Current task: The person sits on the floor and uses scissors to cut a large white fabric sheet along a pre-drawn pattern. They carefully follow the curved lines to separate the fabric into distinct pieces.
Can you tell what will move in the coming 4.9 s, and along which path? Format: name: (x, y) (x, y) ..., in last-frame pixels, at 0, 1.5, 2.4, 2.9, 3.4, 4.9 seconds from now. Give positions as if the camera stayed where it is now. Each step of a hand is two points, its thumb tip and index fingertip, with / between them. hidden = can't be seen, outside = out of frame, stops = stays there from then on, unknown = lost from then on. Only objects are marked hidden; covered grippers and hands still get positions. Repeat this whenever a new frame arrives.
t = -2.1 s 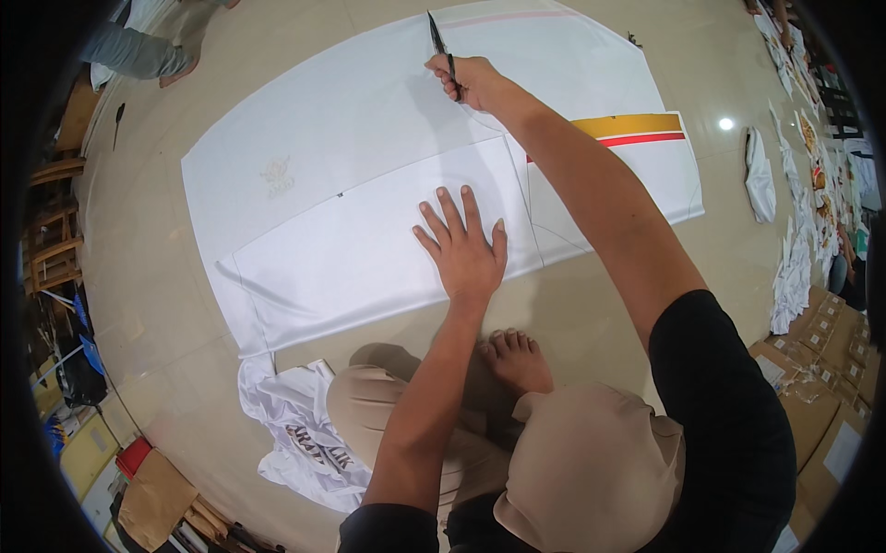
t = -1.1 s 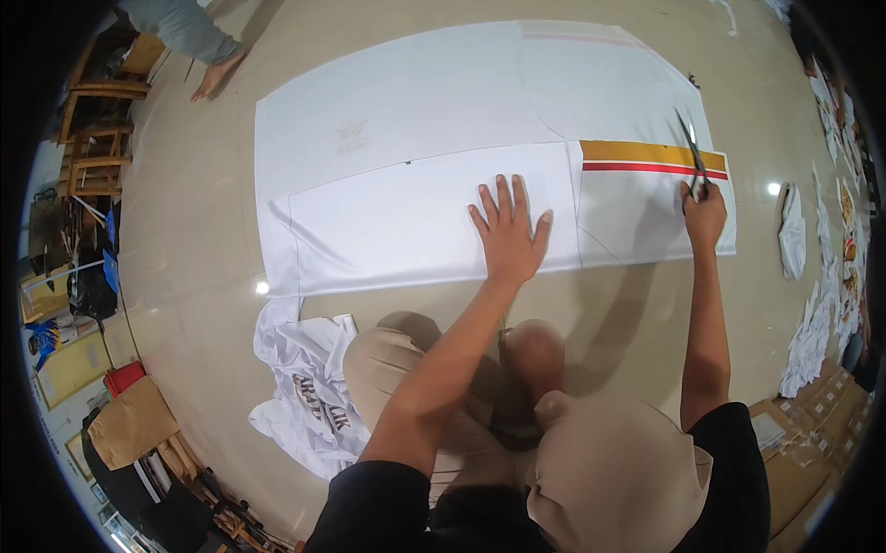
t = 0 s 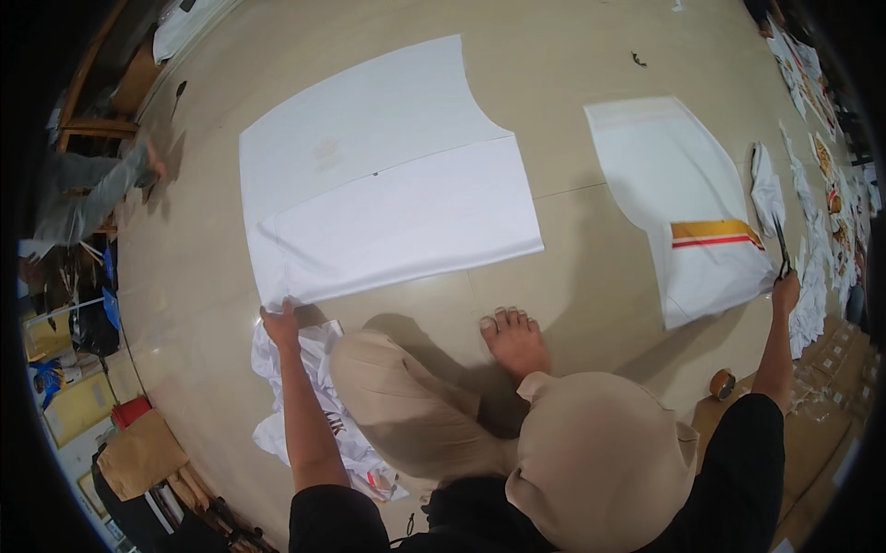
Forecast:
black tailor scissors: (784, 254) (598, 49) (676, 37) (681, 111) (700, 130) (553, 195)
large white fabric sheet: (381, 174) (388, 147) (455, 35) (487, 108) (510, 138) (498, 177)
white fabric piece with gold and red stripes: (688, 210) (698, 241) stops
left hand: (287, 298)/(261, 307) (219, 204)/(225, 203) (264, 156)/(267, 158) (372, 235)/(372, 243) (417, 273)/(415, 280) (415, 272)/(412, 284)
right hand: (781, 275)/(786, 271) (570, 59)/(573, 64) (652, 35)/(653, 40) (660, 133)/(667, 133) (686, 152)/(699, 159) (550, 217)/(576, 204)

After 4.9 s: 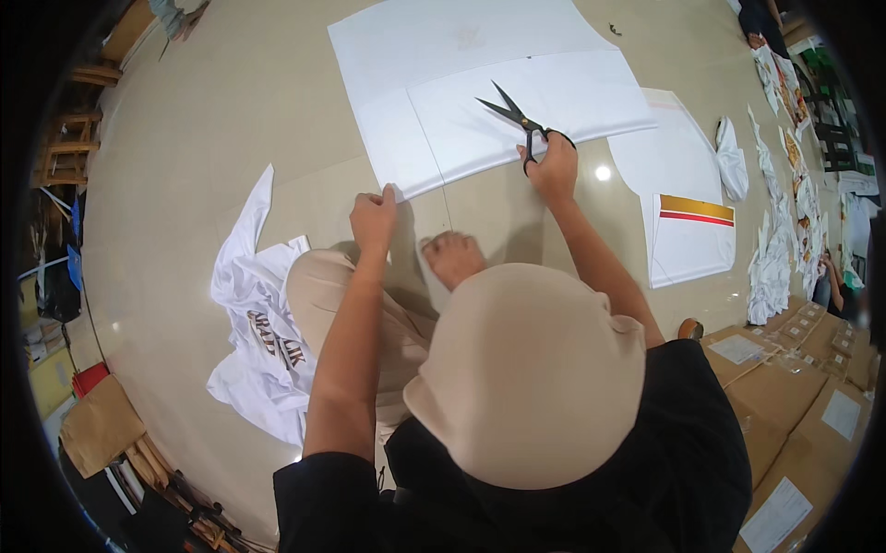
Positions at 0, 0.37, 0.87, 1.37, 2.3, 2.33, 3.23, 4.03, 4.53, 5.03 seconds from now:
black tailor scissors: (526, 124) (478, 148) (487, 246) (465, 221) stops
large white fabric sheet: (485, 72) (485, 102) stops
left hand: (388, 188)/(383, 203) (433, 171)/(415, 140) (430, 169)/(413, 140) (417, 160)/(397, 135) stops
right hand: (523, 144)/(547, 134) (478, 169)/(503, 153) (479, 264)/(495, 283) (459, 241)/(472, 260) stops

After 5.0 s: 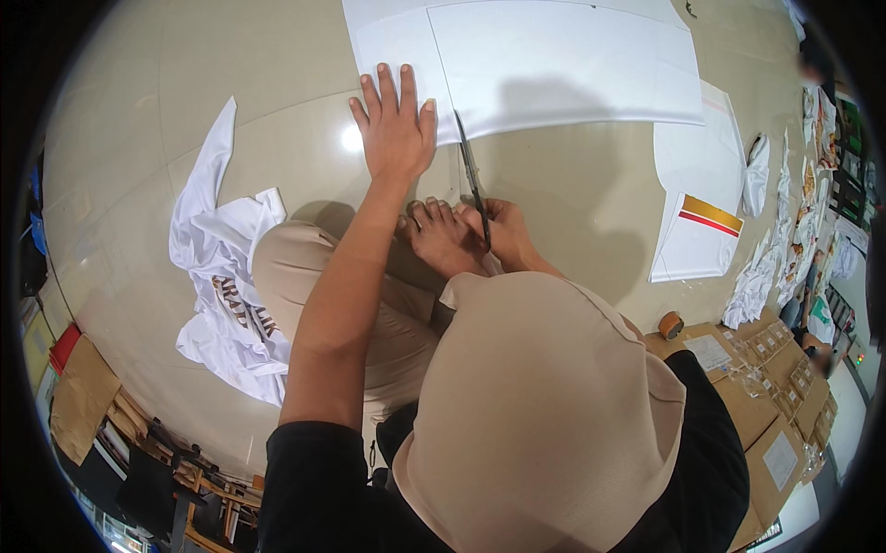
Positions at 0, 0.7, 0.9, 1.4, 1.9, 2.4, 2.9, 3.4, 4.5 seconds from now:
black tailor scissors: (472, 177) (474, 182) (473, 181) (472, 180) (471, 174) (470, 175) (470, 172) (469, 165) (466, 154)
right hand: (462, 208)/(469, 223) (462, 212)/(470, 227) (462, 213)/(470, 227) (462, 211)/(469, 227) (461, 206)/(468, 223) (460, 207)/(466, 222) (459, 203)/(466, 219) (456, 195)/(462, 210) (452, 184)/(460, 199)

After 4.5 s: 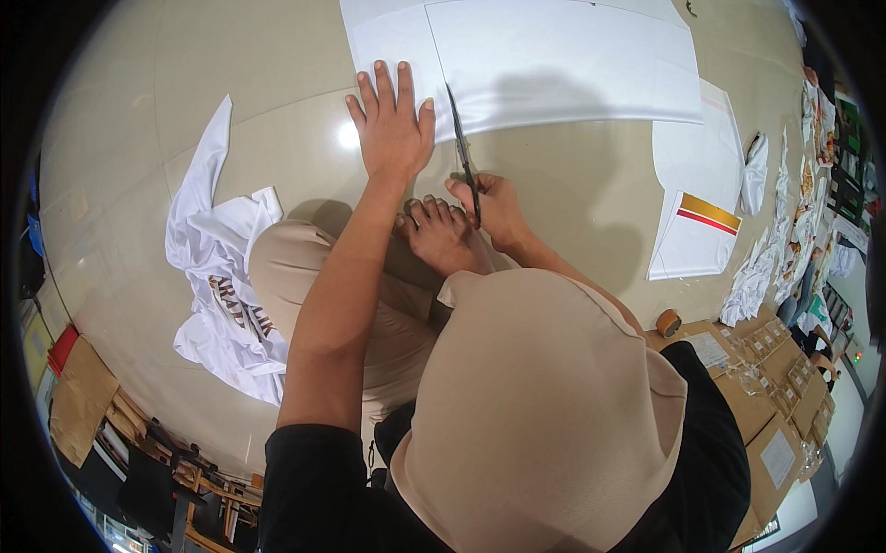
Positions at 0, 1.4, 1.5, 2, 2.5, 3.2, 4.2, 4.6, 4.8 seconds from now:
black tailor scissors: (464, 152) (461, 143) (461, 141) (457, 126) (454, 120) (453, 112) (451, 101) (450, 91) (448, 87)
right hand: (450, 182)/(458, 197) (445, 171)/(455, 187) (445, 170)/(456, 186) (441, 158)/(458, 172) (441, 153)/(457, 171) (438, 143)/(452, 164) (434, 127)/(448, 148) (433, 117)/(447, 137) (433, 114)/(446, 134)

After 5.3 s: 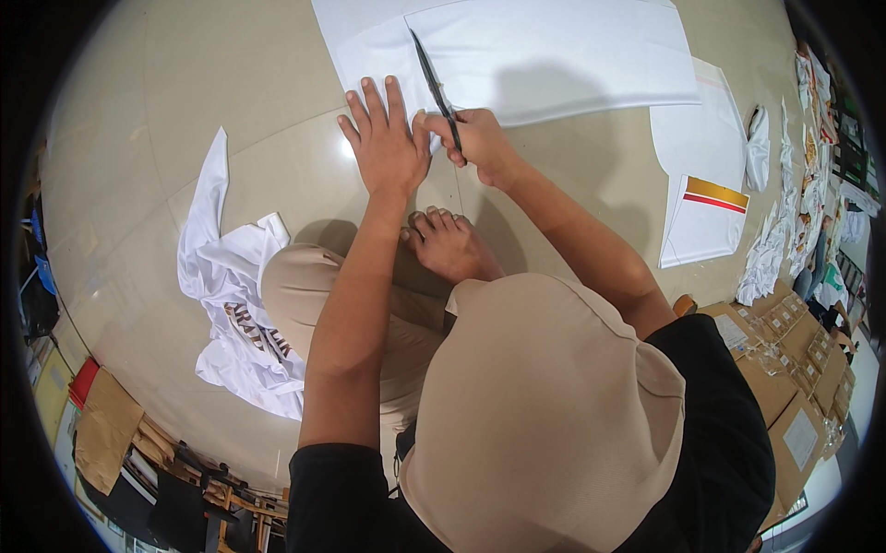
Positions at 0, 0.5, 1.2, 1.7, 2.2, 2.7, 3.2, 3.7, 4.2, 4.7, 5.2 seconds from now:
black tailor scissors: (436, 93) (433, 83) (429, 74) (429, 74) (425, 64) (424, 63) (422, 57) (590, 99) (623, 71) (676, 128) (534, 243)
large white fabric sheet: (505, 44) (505, 44) (505, 44) (505, 44) (505, 44) (505, 44) (505, 44) (515, 28) (524, 10) (565, 89) (575, 98)
right hand: (423, 121)/(442, 141) (420, 110)/(437, 129) (412, 97)/(429, 117) (410, 95)/(426, 114) (406, 84)/(427, 102) (406, 86)/(429, 101) (402, 80)/(423, 97) (562, 122)/(582, 141) (601, 104)/(612, 107) (651, 149)/(664, 160) (524, 262)/(527, 278)

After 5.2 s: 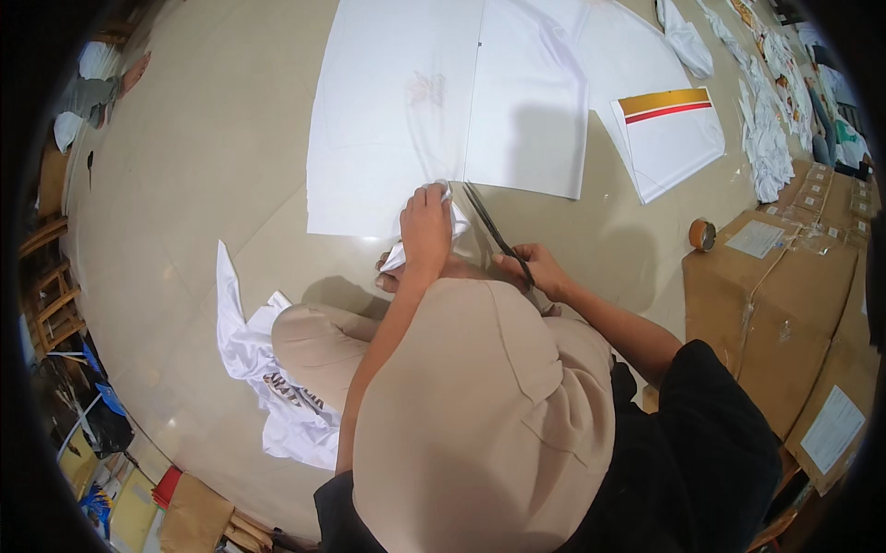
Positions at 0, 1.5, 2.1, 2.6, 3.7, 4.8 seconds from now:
black tailor scissors: (498, 238) (474, 207) (477, 211) (478, 213) (483, 214) (482, 200)
right hand: (494, 258)/(509, 273) (481, 227)/(491, 250) (474, 236)/(494, 251) (473, 237)/(494, 252) (483, 240)/(500, 250) (485, 226)/(502, 235)

